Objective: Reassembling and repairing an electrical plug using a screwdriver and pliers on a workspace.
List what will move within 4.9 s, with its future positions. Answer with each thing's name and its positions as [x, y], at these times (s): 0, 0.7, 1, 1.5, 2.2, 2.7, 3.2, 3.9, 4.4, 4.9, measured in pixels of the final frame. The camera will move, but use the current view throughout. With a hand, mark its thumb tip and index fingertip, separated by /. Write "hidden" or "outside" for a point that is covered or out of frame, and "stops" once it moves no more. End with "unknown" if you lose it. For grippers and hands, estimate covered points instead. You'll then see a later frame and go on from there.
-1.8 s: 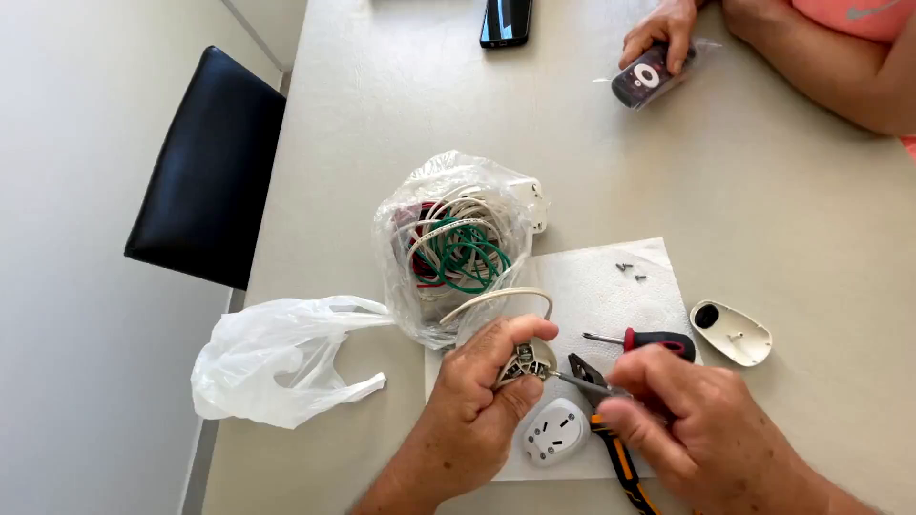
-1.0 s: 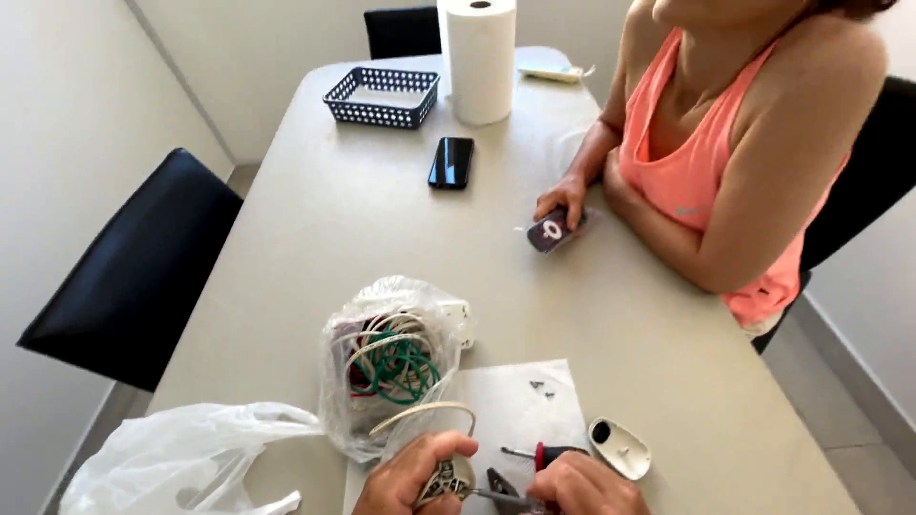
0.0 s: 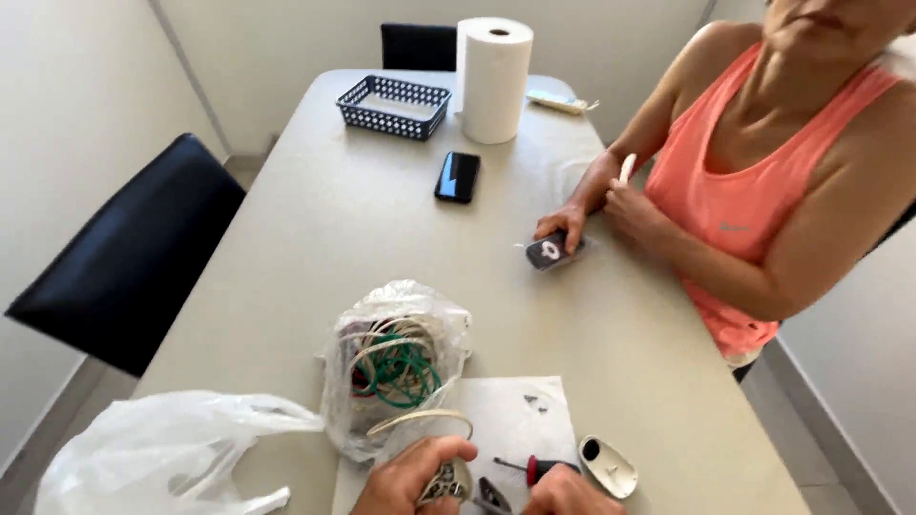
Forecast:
white three-pin plug body with cord: [447, 482] [447, 494] [444, 493] [445, 497] [450, 506] [446, 498] [451, 505] [456, 508] [455, 510] [441, 481]
clear-handled tester screwdriver: hidden outside outside outside outside outside outside outside outside [526, 514]
left hand: [450, 500]/[471, 454] [452, 512]/[474, 470] [449, 512]/[472, 469] outside/[473, 481] outside/[478, 489] outside/[472, 478] outside/[479, 489] outside/[484, 491] outside/[483, 493] [437, 491]/[462, 440]
right hand: [540, 494]/outside outside outside outside outside outside outside outside outside outside

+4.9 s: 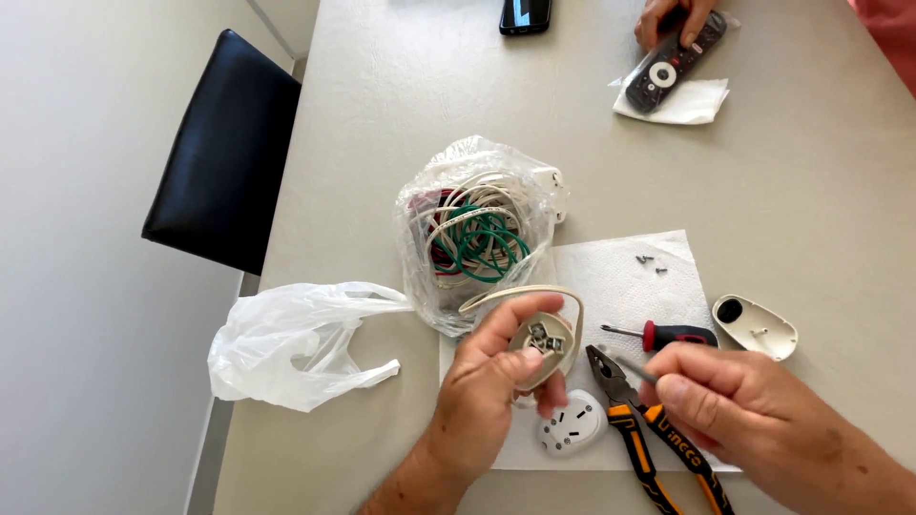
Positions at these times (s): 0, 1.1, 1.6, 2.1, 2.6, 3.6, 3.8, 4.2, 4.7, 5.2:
white three-pin plug body with cord: [541, 348] [610, 365] [600, 377] [598, 368] [601, 375] [563, 336] [568, 343] [565, 336] [576, 353] [582, 345]
white plug cover with black grommet: [756, 328] [756, 328] [756, 328] [756, 328] [756, 328] [756, 328] [756, 328] [721, 329] [643, 399] [661, 359]
clear-handled tester screwdriver: [647, 376] [658, 364] [641, 373] [648, 368] [654, 367] [859, 283] [814, 312] [802, 315] [718, 373] [719, 355]
left hand: [537, 358]/[563, 305] [606, 387]/[604, 336] [588, 398]/[594, 335] [580, 392]/[588, 322] [582, 401]/[608, 326] [570, 365]/[567, 307] [572, 369]/[564, 321] [575, 378]/[558, 316] [603, 412]/[569, 326] [597, 387]/[574, 327]
right hand: [660, 382]/[651, 420] [614, 386]/[613, 393] [613, 395]/[630, 410] [607, 389]/[642, 412] [608, 395]/[629, 402] [774, 303]/[800, 282] [756, 372]/[787, 326] [726, 369]/[739, 309] [650, 445]/[645, 371] [639, 402]/[642, 340]

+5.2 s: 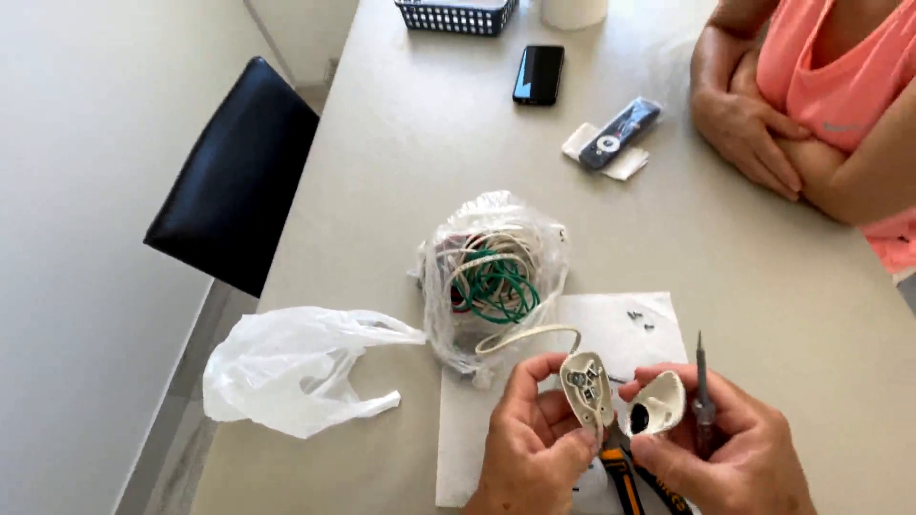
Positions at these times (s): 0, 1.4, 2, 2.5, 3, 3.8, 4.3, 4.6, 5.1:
white three-pin plug body with cord: [587, 388] [599, 399] [561, 397] [564, 404] [609, 379] [573, 387] [561, 380] [555, 380] [562, 398]
white plug cover with black grommet: [657, 405] [608, 399] [579, 403] [583, 404] [594, 386] [563, 385] [548, 378] stops
clear-handled tester screwdriver: [703, 405] [670, 414] [663, 422] [646, 417] [648, 419] [604, 435] [604, 429] [597, 439] [695, 340]
left hand: [601, 427]/[579, 370] [586, 438]/[590, 395] [578, 396]/[563, 397] [583, 412]/[573, 407] [600, 421]/[578, 387] [593, 415]/[575, 363] [581, 411]/[555, 348] [575, 406]/[560, 356] [568, 418]/[575, 371]
right hand: [633, 445]/[636, 388] [621, 438]/[624, 386] [609, 444]/[601, 387] [595, 441]/[591, 419] [598, 419]/[632, 415] [583, 412]/[604, 421] [583, 409]/[592, 398] [574, 421]/[583, 402] [670, 342]/[675, 342]

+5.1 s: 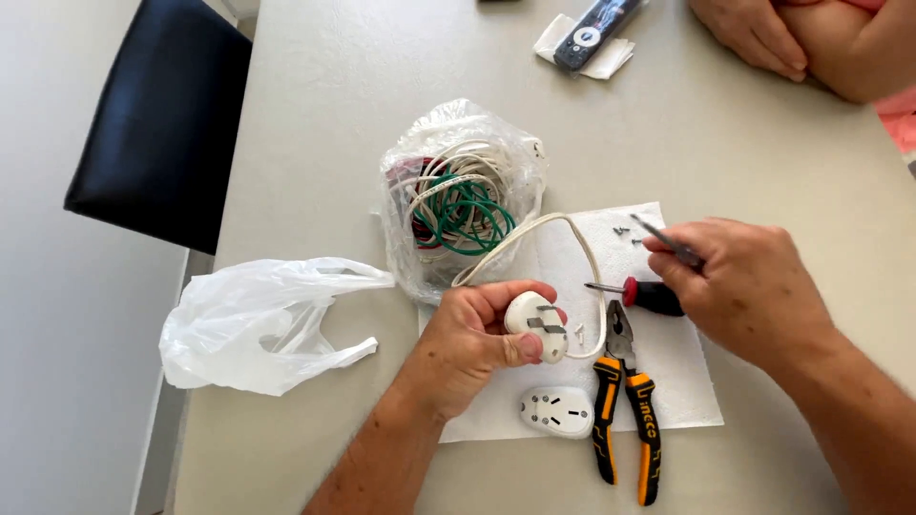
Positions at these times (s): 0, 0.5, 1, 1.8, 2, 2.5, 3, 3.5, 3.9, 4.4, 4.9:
clear-handled tester screwdriver: [683, 252] [640, 233] [624, 228] [633, 348] [635, 345] [638, 335] [634, 337] [641, 325] [690, 307] [658, 350] [654, 351]
small metal screw: [637, 240] hidden hidden [576, 354] [577, 354] [583, 353] [580, 355] [577, 349] [568, 337] stops
left hand: [546, 348]/[553, 298] [533, 349]/[553, 302] [532, 354]/[554, 306] [537, 360]/[562, 309] [537, 360]/[562, 309] [549, 363]/[568, 310] [553, 364]/[569, 311] [550, 360]/[567, 306] [546, 350]/[557, 299] stops
right hand: [656, 257]/[661, 256] [637, 243]/[664, 258] [632, 242]/[654, 256] [586, 355]/[589, 362] [586, 354]/[588, 358] [588, 353]/[597, 366] [587, 358]/[599, 366] [599, 350]/[597, 343] [697, 318]/[698, 313] [666, 345]/[663, 341] [662, 348]/[657, 341]

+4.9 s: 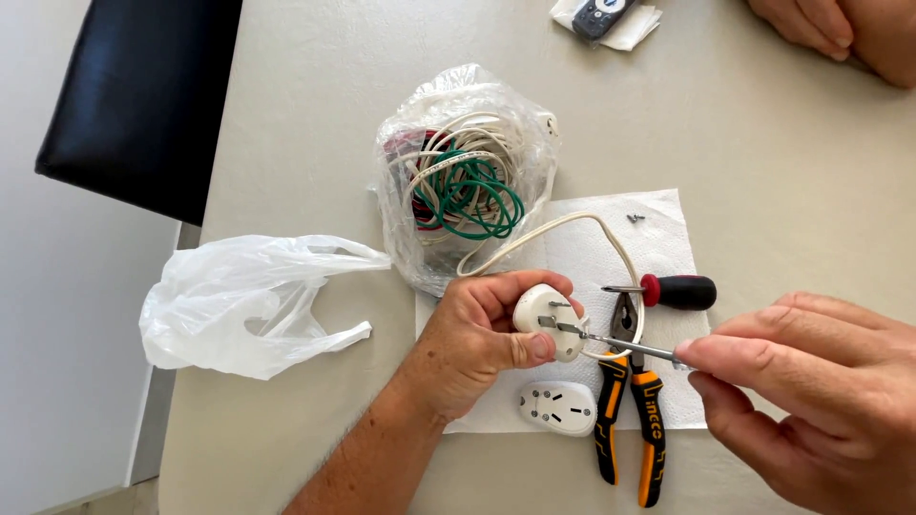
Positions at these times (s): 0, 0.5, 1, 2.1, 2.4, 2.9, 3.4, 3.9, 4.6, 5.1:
white three-pin plug body with cord: [551, 323] [553, 324] [553, 326] [553, 327] [554, 329] [555, 331] [554, 327] [553, 328] [554, 330] [570, 341]
white plug cover with black grommet: [521, 312] [523, 313] [527, 315] [527, 317] [527, 317] [528, 319] [529, 318] [530, 319] [528, 317] [544, 327]
clear-handled tester screwdriver: [680, 358] [674, 357] [673, 360] [669, 359] [667, 356] [665, 355] [663, 361] [658, 357] [657, 371] [649, 374]
left hand: [559, 349]/[569, 290] [562, 351]/[572, 295] [565, 355]/[574, 298] [566, 358]/[573, 302] [566, 358]/[572, 303] [567, 362]/[575, 306] [566, 358]/[571, 305] [567, 359]/[572, 306] [563, 357]/[571, 303] [580, 371]/[586, 317]
right hand: [688, 354]/[684, 347] [683, 353]/[678, 346] [684, 352]/[683, 356] [666, 367]/[683, 353] [672, 352]/[683, 355] [665, 358]/[684, 357] [658, 380]/[685, 365] [653, 365]/[688, 367] [655, 376]/[700, 400] [646, 384]/[701, 403]

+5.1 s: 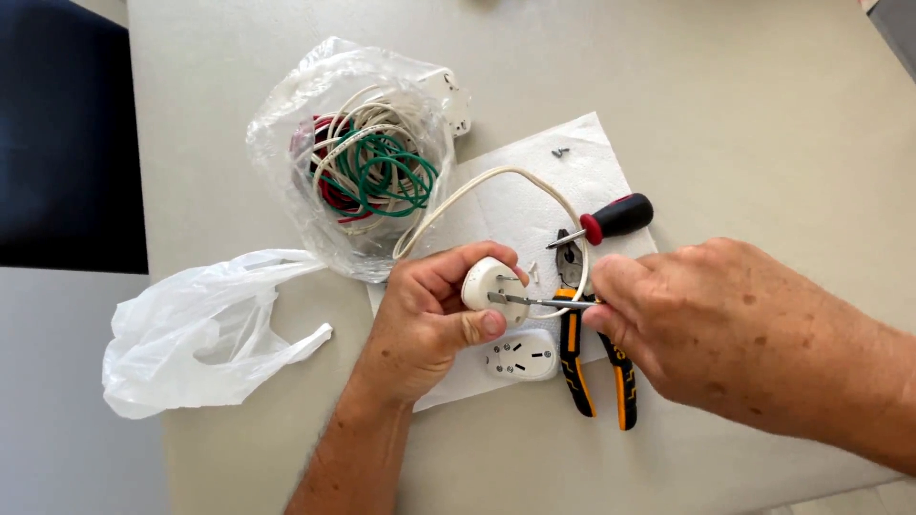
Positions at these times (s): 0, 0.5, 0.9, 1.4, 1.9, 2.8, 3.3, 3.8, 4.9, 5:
white three-pin plug body with cord: [499, 293] [476, 273] [444, 282] [450, 292] [442, 292] [443, 295] [440, 296] [434, 287] [437, 292] [440, 296]
white plug cover with black grommet: [471, 286] [446, 253] hidden hidden hidden hidden hidden hidden hidden hidden
clear-handled tester screwdriver: [594, 305] [559, 302] [508, 318] [500, 328] [499, 324] [496, 324] [507, 333] [612, 216] [563, 118] [588, 102]
left hand: [510, 320]/[514, 265] [456, 252]/[495, 236] [416, 245]/[464, 252] [417, 265]/[470, 263] [409, 270]/[457, 264] [410, 272]/[461, 269] [410, 274]/[461, 273] [402, 263]/[450, 256] [406, 252]/[461, 253] [410, 253]/[462, 256]
right hand: [593, 315]/[647, 319] [638, 306]/[620, 332] [578, 327]/[541, 302] [571, 332]/[550, 317] [575, 350]/[570, 359] [577, 341]/[571, 350] [522, 330]/[564, 376] [611, 245]/[620, 237] [558, 138]/[573, 144] [565, 130]/[571, 134]

